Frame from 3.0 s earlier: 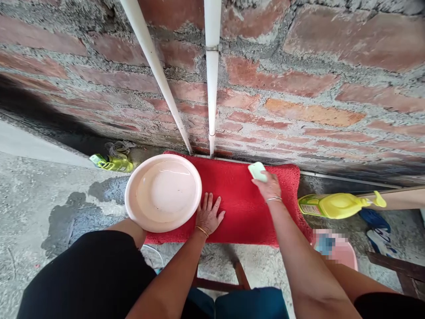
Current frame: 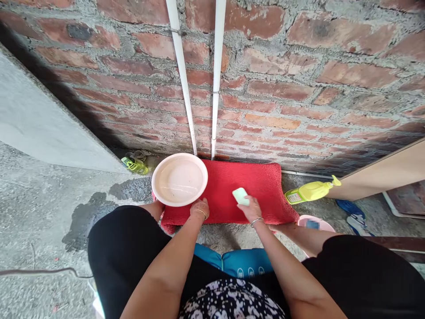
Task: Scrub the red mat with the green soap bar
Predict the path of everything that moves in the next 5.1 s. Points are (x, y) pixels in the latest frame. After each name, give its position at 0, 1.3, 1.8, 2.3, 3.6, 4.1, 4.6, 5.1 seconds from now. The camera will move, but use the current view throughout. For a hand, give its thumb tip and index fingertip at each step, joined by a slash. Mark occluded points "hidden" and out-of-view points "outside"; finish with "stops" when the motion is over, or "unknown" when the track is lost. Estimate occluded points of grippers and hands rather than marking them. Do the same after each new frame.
pale green soap bar: (241, 197) (249, 210) (261, 203) (269, 201) (246, 196) (256, 199) (233, 200) (235, 199)
right hand: (239, 206)/(244, 199) (252, 220)/(253, 211) (258, 211)/(263, 206) (265, 208)/(272, 204) (243, 205)/(249, 198) (252, 206)/(258, 200) (237, 209)/(237, 198) (237, 208)/(236, 197)

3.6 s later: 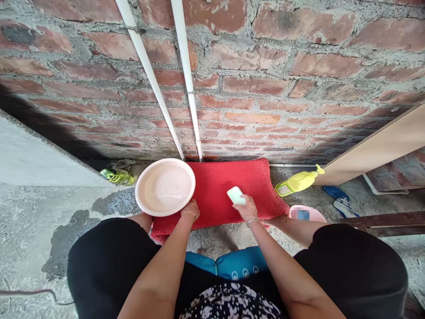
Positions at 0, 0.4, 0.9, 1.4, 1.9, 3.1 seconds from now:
pale green soap bar: (236, 196) (247, 197) (224, 201) (225, 200) (253, 191) (220, 194)
left hand: (194, 210)/(194, 204) (193, 210)/(193, 206) (197, 217)/(198, 214) unknown
right hand: (234, 205)/(240, 197) (244, 205)/(249, 198) (229, 210)/(228, 199) (228, 209)/(226, 198) (248, 197)/(254, 192) (222, 203)/(222, 193)

